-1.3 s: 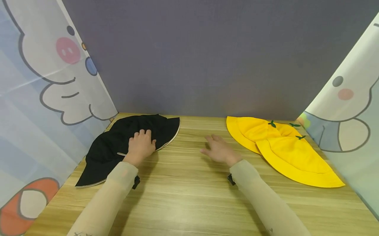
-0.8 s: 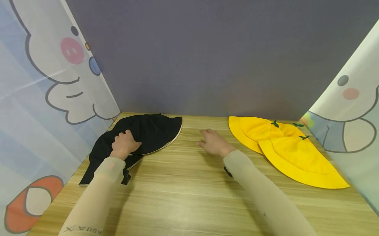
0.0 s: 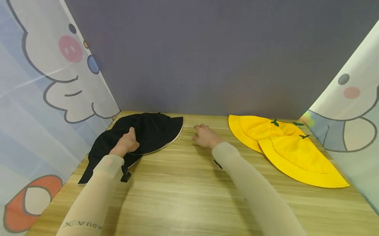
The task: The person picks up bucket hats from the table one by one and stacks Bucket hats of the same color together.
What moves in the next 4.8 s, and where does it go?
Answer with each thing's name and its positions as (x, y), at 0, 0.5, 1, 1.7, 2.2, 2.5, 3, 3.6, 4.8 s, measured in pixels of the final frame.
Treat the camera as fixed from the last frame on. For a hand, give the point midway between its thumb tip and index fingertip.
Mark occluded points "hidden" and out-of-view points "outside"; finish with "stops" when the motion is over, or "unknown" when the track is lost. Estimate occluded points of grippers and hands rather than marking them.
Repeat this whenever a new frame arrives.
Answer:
black bucket hat: (153, 133) (159, 133) (163, 136) (176, 139) (189, 141) (196, 142) (205, 147) (207, 152) (206, 153)
left hand: (130, 136) (136, 136) (139, 138) (153, 138) (167, 140) (174, 139) (184, 144) (191, 151) (197, 161)
right hand: (192, 133) (189, 133) (189, 133) (197, 136) (210, 139) (217, 141) (228, 146) (231, 152) (222, 162)

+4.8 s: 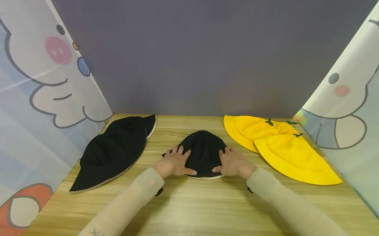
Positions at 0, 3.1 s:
black bucket hat: (203, 154) (210, 150)
black bucket hat: (110, 157) (125, 149)
left hand: (193, 163) (94, 151)

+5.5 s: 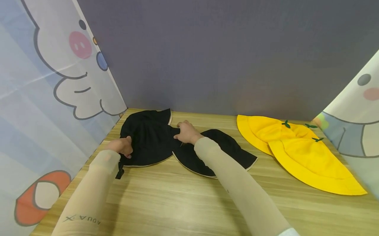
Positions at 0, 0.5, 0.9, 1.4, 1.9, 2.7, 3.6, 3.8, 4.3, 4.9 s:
black bucket hat: (148, 144) (148, 143) (149, 139) (162, 136) (181, 134) (206, 137) (213, 148) stops
right hand: (173, 132) (169, 129) (175, 127) (193, 130) (212, 131) (239, 138) (246, 156) (245, 156) (245, 157) (238, 151)

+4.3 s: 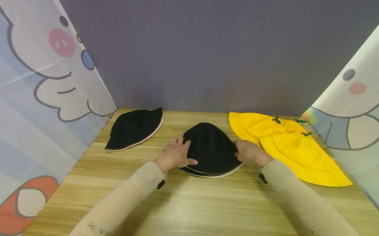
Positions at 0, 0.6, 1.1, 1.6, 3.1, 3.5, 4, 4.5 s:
black bucket hat: (134, 129) (134, 129) (134, 129) (134, 129) hidden (141, 131) (146, 135) (148, 136)
left hand: (193, 153) (192, 156) (192, 156) (177, 148) unknown
right hand: (237, 155) (230, 149) (224, 161) (222, 160) (221, 159) (222, 159) (223, 159) (222, 155)

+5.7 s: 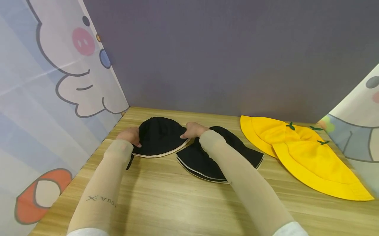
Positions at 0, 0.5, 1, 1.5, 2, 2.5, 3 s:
black bucket hat: (160, 136) (160, 137) (161, 136) (162, 129) (176, 123) (194, 122) hidden
left hand: (135, 142) (134, 143) (134, 142) (132, 126) (147, 116) (163, 114) unknown
right hand: (182, 133) (179, 132) (180, 127) (186, 123) (203, 119) (224, 118) unknown

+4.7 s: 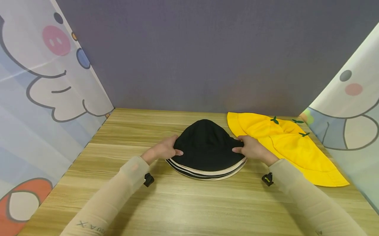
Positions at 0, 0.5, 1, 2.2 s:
left hand: (181, 149) (183, 149) (183, 150) (205, 155)
right hand: (236, 146) (236, 150) (226, 156) (233, 153)

